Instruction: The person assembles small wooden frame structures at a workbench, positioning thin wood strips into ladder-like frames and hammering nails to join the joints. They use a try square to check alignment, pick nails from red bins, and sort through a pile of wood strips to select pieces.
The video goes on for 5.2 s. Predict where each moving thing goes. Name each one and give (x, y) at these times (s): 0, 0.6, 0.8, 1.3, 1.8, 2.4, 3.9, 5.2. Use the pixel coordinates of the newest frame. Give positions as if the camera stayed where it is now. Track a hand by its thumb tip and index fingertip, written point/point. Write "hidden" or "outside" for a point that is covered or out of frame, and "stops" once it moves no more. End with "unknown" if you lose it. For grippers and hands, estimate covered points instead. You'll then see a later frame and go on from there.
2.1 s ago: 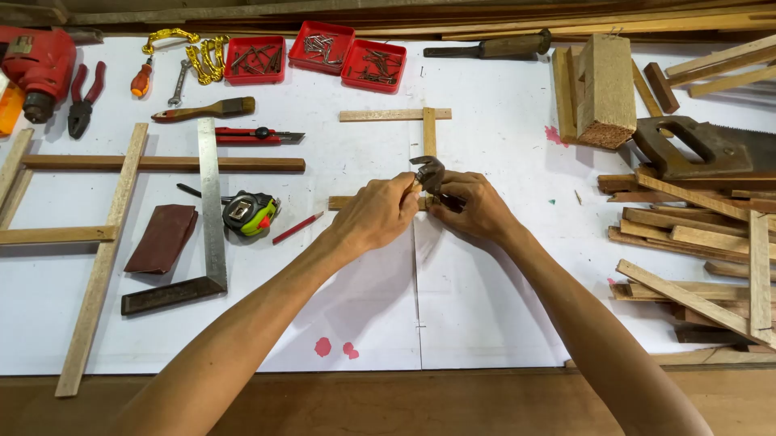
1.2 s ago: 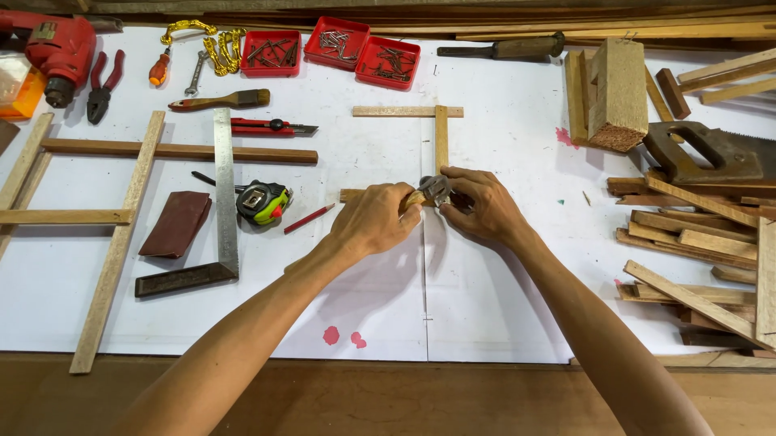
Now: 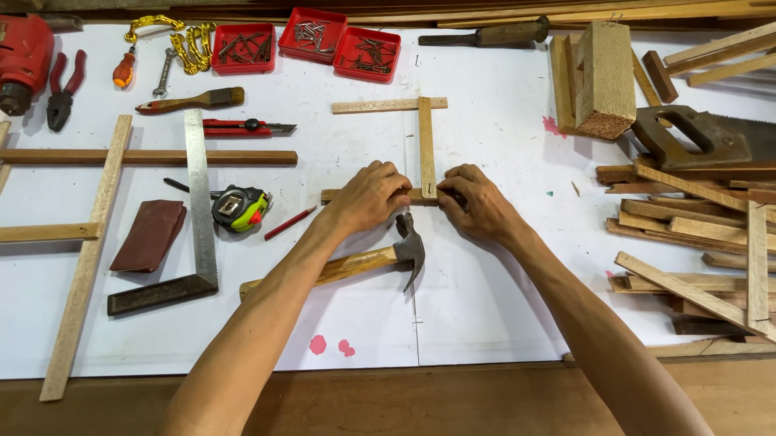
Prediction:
claw hammer with wooden handle: (354, 263) (354, 263) (354, 263) (354, 263) (354, 263) (354, 263) (354, 263) (231, 252)
tan wood crosspiece strip: (427, 148) (425, 145) (423, 146) (422, 146) (420, 147) (419, 149) (424, 146) (411, 158)
left hand: (411, 203)/(406, 193) (411, 203)/(416, 182) (411, 207)/(425, 191) (415, 206)/(422, 198) (411, 208)/(421, 201) (406, 208)/(415, 201) (404, 200)/(415, 192) (245, 260)/(224, 257)
right hand: (441, 201)/(441, 189) (441, 202)/(437, 186) (436, 203)/(435, 189) (433, 202)/(434, 193) (432, 206)/(433, 196) (431, 204)/(432, 194) (433, 189)/(438, 188) (265, 258)/(258, 231)

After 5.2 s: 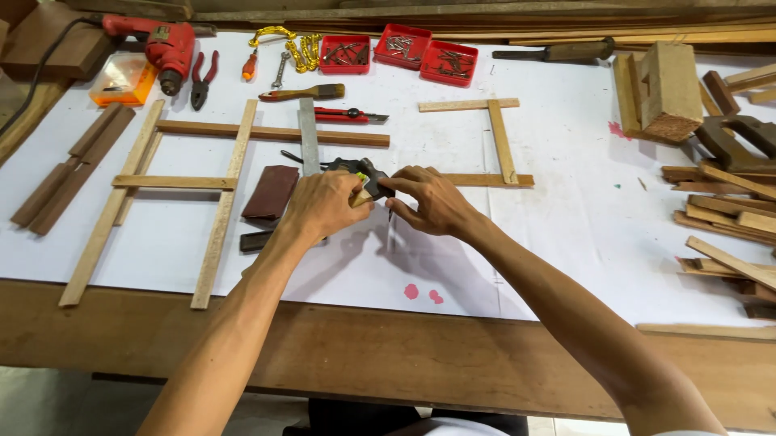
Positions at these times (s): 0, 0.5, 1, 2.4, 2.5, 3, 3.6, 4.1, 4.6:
claw hammer with wooden handle: (354, 200) (263, 220) (290, 212) hidden hidden hidden hidden hidden hidden
left hand: (367, 206)/(349, 203) (285, 206)/(266, 208) (328, 199)/(312, 187) (434, 60)/(432, 58) (435, 59)/(433, 55) (435, 56)/(436, 41) (435, 48)/(437, 52) (434, 59)/(434, 59) (441, 54)/(444, 51)
right hand: (388, 204)/(381, 182) (300, 206)/(289, 181) (354, 210)/(343, 176) (453, 59)/(451, 49) (450, 60)/(448, 49) (446, 63)/(441, 51) (445, 62)/(448, 57) (444, 62)/(449, 58) (454, 58)/(457, 59)

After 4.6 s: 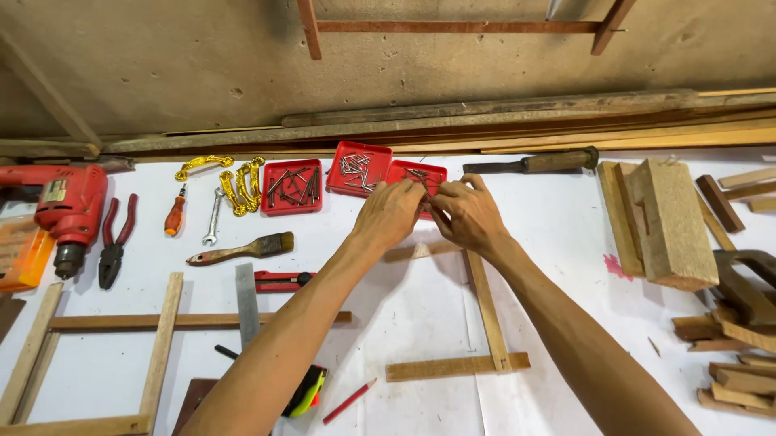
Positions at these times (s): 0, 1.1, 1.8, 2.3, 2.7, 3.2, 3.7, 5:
pale short wood strip: (434, 248) (434, 248) (434, 248) (434, 248) (447, 244) (453, 278) stops
tan wood crosspiece strip: (487, 308) (487, 308) (487, 308) (487, 308) (496, 304) (509, 334) (508, 338) (504, 340)
small metal nail: hidden (531, 382) (523, 299) hidden hidden hidden (536, 293) (536, 293)
left hand: (415, 203)/(418, 199) (523, 390)/(521, 376) (492, 322)/(486, 304) (474, 267)/(470, 251) (462, 248)/(465, 241) (468, 287)/(474, 278) (480, 292)/(475, 279) (478, 287)/(479, 276)
right hand: (431, 208)/(435, 208) (532, 386)/(545, 388) (527, 304)/(524, 296) (504, 276)/(517, 256) (480, 281)/(495, 257) (496, 312)/(513, 283) (495, 318)/(512, 308) (492, 319)/(511, 314)

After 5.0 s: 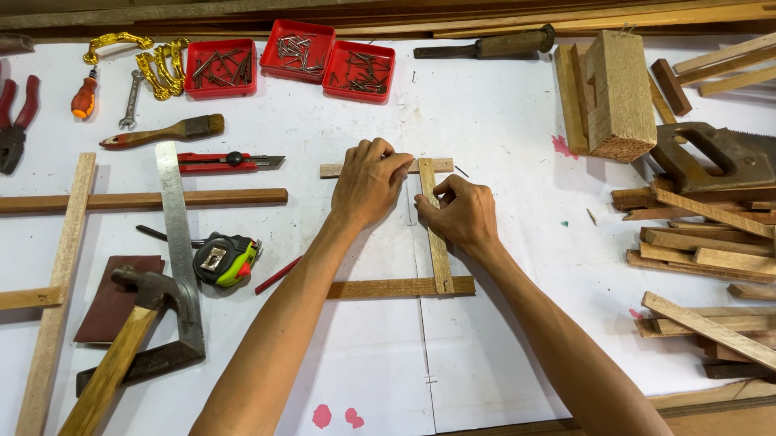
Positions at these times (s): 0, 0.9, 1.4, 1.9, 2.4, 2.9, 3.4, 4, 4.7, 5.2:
small metal nail: (462, 172) (462, 172) (463, 172) (464, 172) (471, 163) (422, 154) (420, 157) (421, 158) (423, 156) (428, 161)
left hand: (406, 170)/(409, 160) (408, 172)/(412, 163) (409, 176)/(408, 164) (454, 167)/(450, 168) (417, 168)/(421, 160) (415, 176)/(408, 168) (410, 180)/(404, 170) (412, 181)/(406, 170) (429, 149)/(418, 159) (434, 145)/(424, 150)
right hand: (419, 201)/(439, 197) (421, 200)/(438, 196) (442, 189)/(448, 186) (472, 176)/(477, 167) (475, 169)/(475, 169) (428, 154)/(427, 153) (428, 156)/(427, 158) (429, 158)/(427, 158) (425, 157)/(425, 154) (442, 163)/(435, 152)

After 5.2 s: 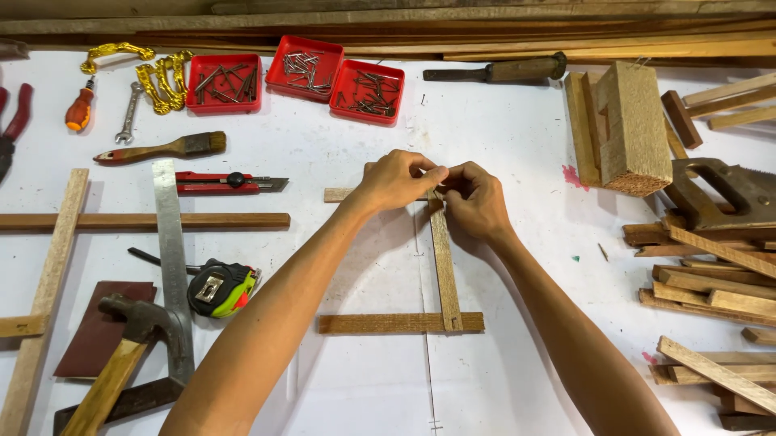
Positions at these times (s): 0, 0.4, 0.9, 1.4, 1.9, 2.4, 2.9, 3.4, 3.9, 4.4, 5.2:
claw hammer with wooden handle: (114, 373) (114, 373) (114, 373) (119, 411) (95, 372) (156, 296) (356, 260) (379, 208) (378, 194) (385, 191) (390, 205)
left hand: (446, 175)/(434, 178) (381, 215)/(370, 186) (118, 305)/(93, 267) (93, 399)/(55, 398) (73, 410)/(48, 405) (166, 337)/(145, 316) (395, 294)/(379, 271) (421, 221)/(402, 209) (411, 202)/(396, 200) (412, 198)/(423, 174) (413, 209)/(428, 177)
right hand: (453, 191)/(445, 180) (428, 197)/(420, 172) (165, 306)/(126, 271) (124, 381)/(78, 372) (104, 370)/(83, 359) (205, 313)/(200, 310) (419, 293)/(420, 268) (464, 249)/(459, 161) (446, 212)/(453, 190) stops

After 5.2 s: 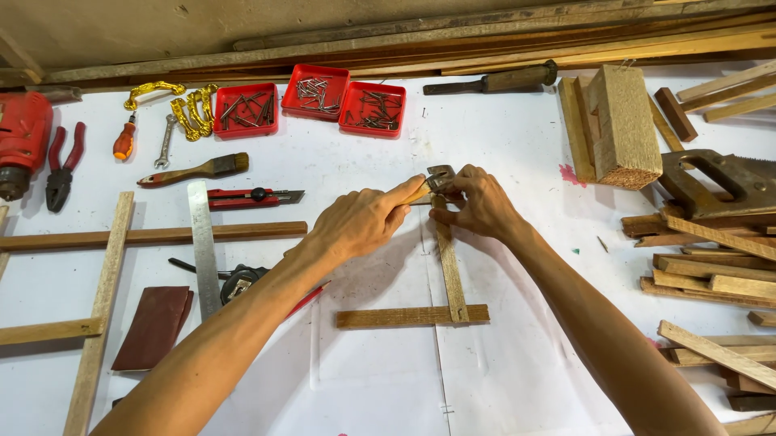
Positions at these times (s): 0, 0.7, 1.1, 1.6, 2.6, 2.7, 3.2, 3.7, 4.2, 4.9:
claw hammer with wooden handle: (386, 207) (387, 211) (386, 193) (383, 212) (357, 248) stops
pale short wood strip: (406, 200) (406, 200) (406, 200) (406, 200) (405, 195) (405, 196) (405, 195) (406, 196) (418, 186) (424, 189)
tan wood crosspiece strip: (449, 257) (449, 257) (449, 257) (449, 257) (452, 251) (452, 251) (448, 249) (450, 250) (465, 247) (476, 260)
brown short wood strip: (412, 316) (412, 316) (412, 316) (412, 316) (412, 316) (412, 316) (414, 311) (416, 311) (430, 316) (442, 331)
left hand: (405, 208)/(418, 178) (410, 216)/(422, 181) (414, 191)/(418, 151) (405, 212)/(407, 182) (393, 214)/(386, 200) (396, 211)/(389, 194) (392, 200)/(387, 194) (394, 201)/(389, 198) (407, 197)/(401, 192) (412, 204)/(405, 199)
right hand: (436, 215)/(445, 195) (436, 216)/(447, 197) (435, 216)/(447, 194) (436, 214)/(445, 195) (458, 199)/(450, 182) (452, 197)/(448, 184) (451, 200)/(445, 182) (444, 209)/(445, 183) (481, 202)/(486, 196) (469, 247)/(470, 228)

